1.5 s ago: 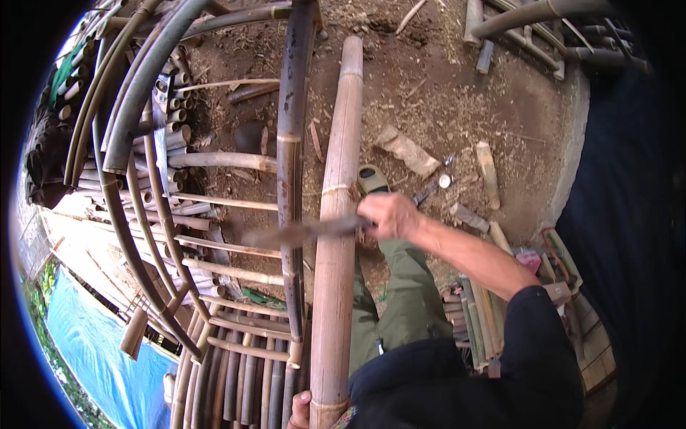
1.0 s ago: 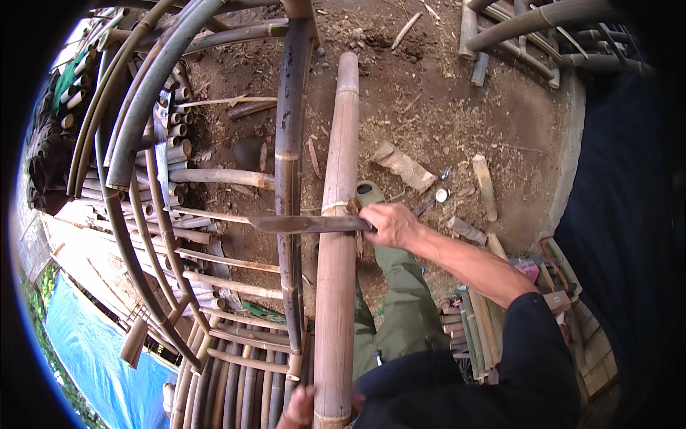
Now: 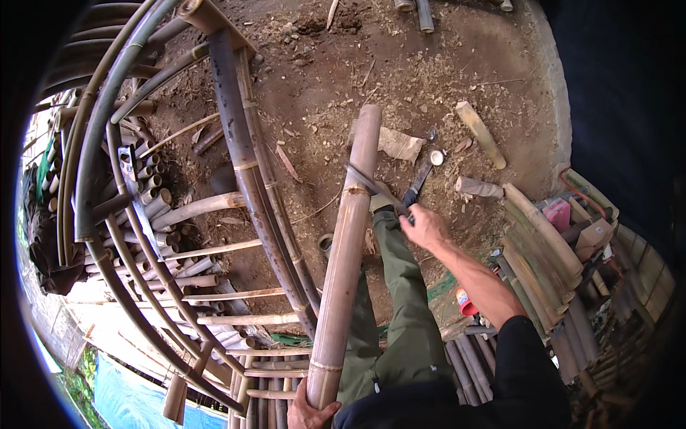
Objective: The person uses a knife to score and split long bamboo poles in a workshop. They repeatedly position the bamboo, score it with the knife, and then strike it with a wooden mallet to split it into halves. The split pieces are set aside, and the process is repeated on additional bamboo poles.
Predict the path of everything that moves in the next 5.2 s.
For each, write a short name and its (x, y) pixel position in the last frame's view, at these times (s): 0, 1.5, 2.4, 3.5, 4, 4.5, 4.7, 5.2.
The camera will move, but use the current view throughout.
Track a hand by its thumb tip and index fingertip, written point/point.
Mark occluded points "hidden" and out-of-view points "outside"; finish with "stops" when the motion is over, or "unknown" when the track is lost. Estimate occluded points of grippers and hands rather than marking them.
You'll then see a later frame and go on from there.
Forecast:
long thick bamboo pole: (344, 263) (354, 250) (355, 254) (354, 251) stops
broad knife with wooden handle: (381, 193) (368, 204) (372, 182) (349, 212) (349, 210) (344, 218) (353, 197) (362, 198)
left hand: (342, 405)/(307, 378) (339, 396)/(312, 368) (321, 392)/(330, 388) (312, 382)/(331, 388) (311, 382)/(331, 389) (311, 380)/(332, 390) (313, 379)/(336, 390) (316, 377)/(337, 386)
right hand: (402, 219)/(413, 217) (378, 215)/(385, 207) (389, 202)/(394, 198) (380, 219)/(386, 211) (378, 219)/(379, 210) (380, 214)/(382, 209) (382, 211)/(385, 206) (386, 209)/(391, 204)

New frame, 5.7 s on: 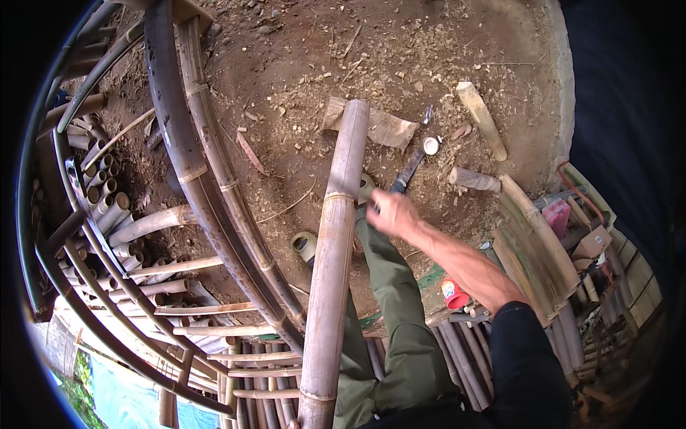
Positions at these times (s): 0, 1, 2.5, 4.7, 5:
long thick bamboo pole: (332, 266) (333, 266) (340, 334) hidden (49, 327)
broad knife with wooden handle: (348, 189) (363, 157) (181, 216) (176, 228) (176, 228)
machete with black wrapped handle: (408, 172) (408, 172) hidden (409, 168) (452, 238)
left hand: (301, 421)/(321, 420) (304, 422)/(320, 415) (341, 421)/(322, 399) unknown
right hand: (366, 219)/(373, 214) (383, 190)/(391, 190) (200, 250)/(205, 223) (385, 192)/(402, 191) (431, 242)/(438, 239)

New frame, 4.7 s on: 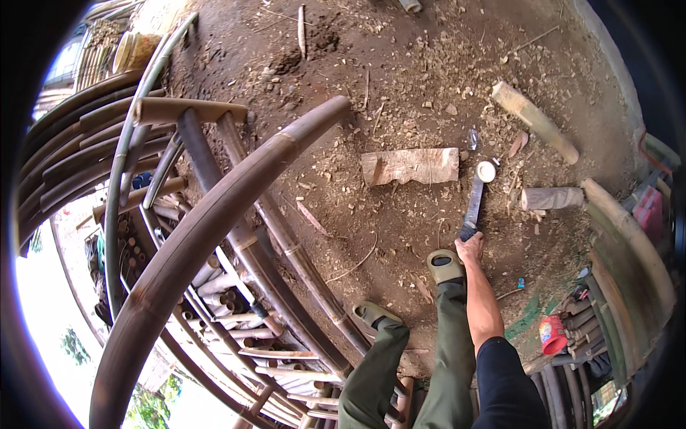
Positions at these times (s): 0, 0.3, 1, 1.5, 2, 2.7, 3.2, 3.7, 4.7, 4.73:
machete with black wrapped handle: (473, 209) (495, 270) (591, 393) hidden hidden hidden hidden hidden hidden hidden
right hand: (456, 239)/(476, 235) (488, 294)/(501, 289) outside unknown

